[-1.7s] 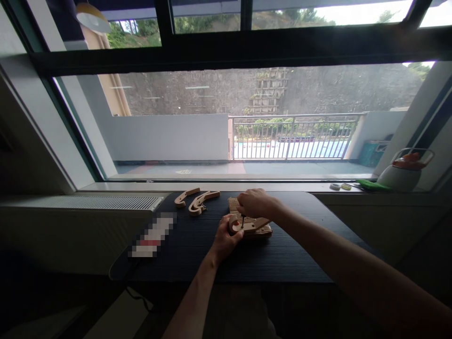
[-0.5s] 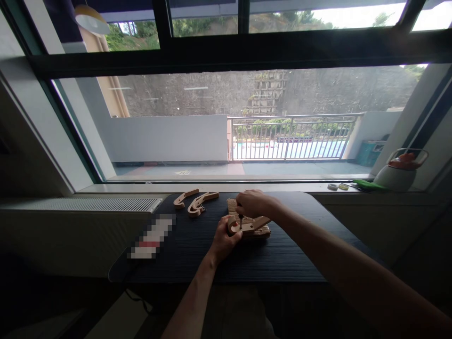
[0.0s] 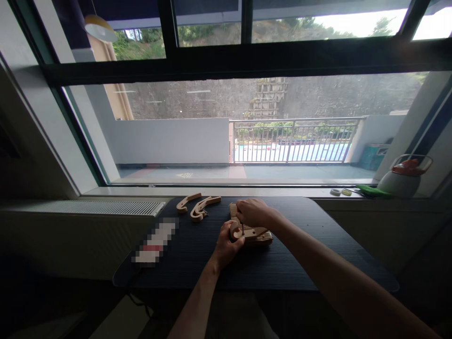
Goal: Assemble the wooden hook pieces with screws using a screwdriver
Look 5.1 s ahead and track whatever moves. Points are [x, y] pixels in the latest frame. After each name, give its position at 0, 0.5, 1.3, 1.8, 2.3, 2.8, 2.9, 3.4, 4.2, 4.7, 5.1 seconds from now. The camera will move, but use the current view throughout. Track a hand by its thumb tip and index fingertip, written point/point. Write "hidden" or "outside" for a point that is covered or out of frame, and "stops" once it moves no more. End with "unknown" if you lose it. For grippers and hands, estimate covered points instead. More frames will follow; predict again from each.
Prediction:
black-handled screwdriver: [242, 219] [243, 234] [248, 237] [247, 238] [247, 242] [248, 241] stops
wooden hook piece: [249, 234] [251, 247] [254, 254] stops
cardboard pad: [248, 226] [251, 240] [254, 245] [254, 246] [254, 249] [254, 247] stops
left hand: [243, 239]/[240, 231] [244, 251]/[242, 235] [244, 260]/[243, 249] stops
right hand: [238, 214]/[241, 215] [237, 229]/[238, 227] [247, 238]/[245, 234] [244, 234]/[248, 232] [243, 240]/[241, 237] [243, 235]/[247, 231] [244, 234]/[247, 229] [247, 241]/[245, 237] [246, 236]/[250, 234] [247, 243]/[244, 238] [247, 235]/[249, 233]

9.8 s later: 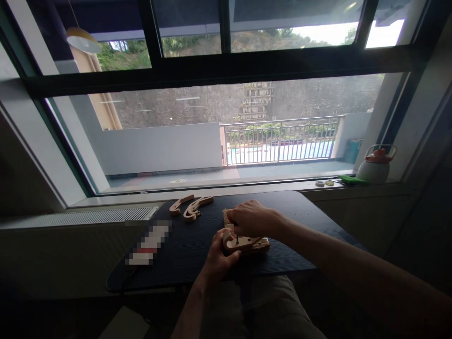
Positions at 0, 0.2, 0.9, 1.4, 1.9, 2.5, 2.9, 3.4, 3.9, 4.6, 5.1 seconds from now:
right hand: [237, 230]/[236, 225] [237, 227]/[237, 224] [236, 227]/[240, 223] [228, 231]/[229, 226] [236, 226]/[240, 221] [238, 228]/[237, 221] [234, 228]/[236, 223] [235, 221]/[240, 219] [236, 231]/[235, 230] [239, 235]/[238, 226] [230, 238]/[232, 234]

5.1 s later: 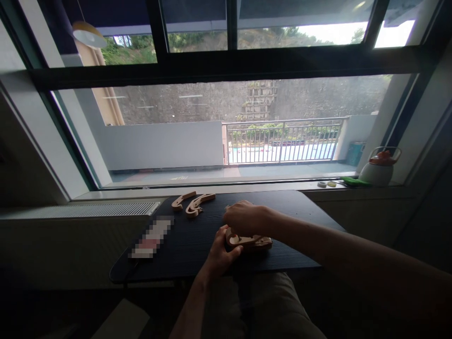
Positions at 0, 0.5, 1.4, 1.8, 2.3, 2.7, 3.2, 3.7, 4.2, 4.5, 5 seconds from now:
right hand: [234, 234]/[235, 230] [234, 224]/[237, 221] [242, 224]/[241, 224] [240, 224]/[240, 221] [242, 224]/[240, 221] [242, 221]/[243, 221] [236, 220]/[241, 218] [244, 222]/[243, 224] [247, 223]/[249, 223] [246, 224]/[248, 221] [244, 226]/[244, 227]

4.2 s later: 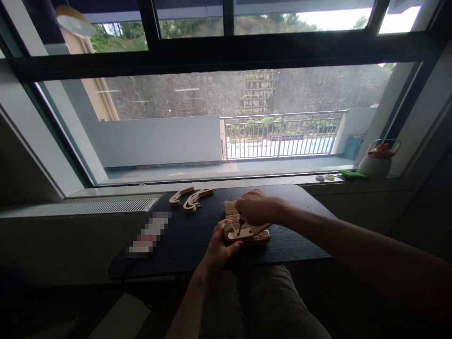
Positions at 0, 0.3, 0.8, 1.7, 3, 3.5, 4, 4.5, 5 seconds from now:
right hand: [245, 218]/[246, 217] [244, 219]/[246, 216] [242, 221]/[242, 222] [241, 223]/[240, 221] [242, 221]/[240, 223] [242, 223]/[240, 220] [241, 223]/[238, 215] [238, 219]/[238, 218] [234, 215]/[237, 212]

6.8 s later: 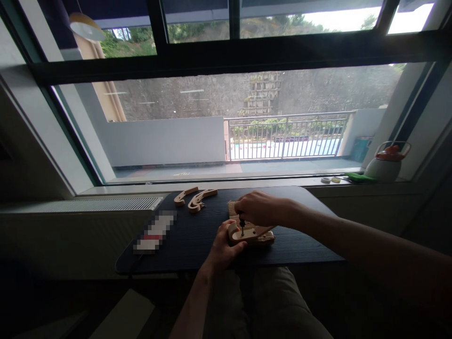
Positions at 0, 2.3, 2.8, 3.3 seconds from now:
black-handled screwdriver: [242, 221] hidden [280, 202] [252, 202]
wooden hook piece: [250, 233] [254, 227] [254, 224] [250, 227]
cardboard pad: [247, 226] [249, 215] [245, 213] [243, 213]

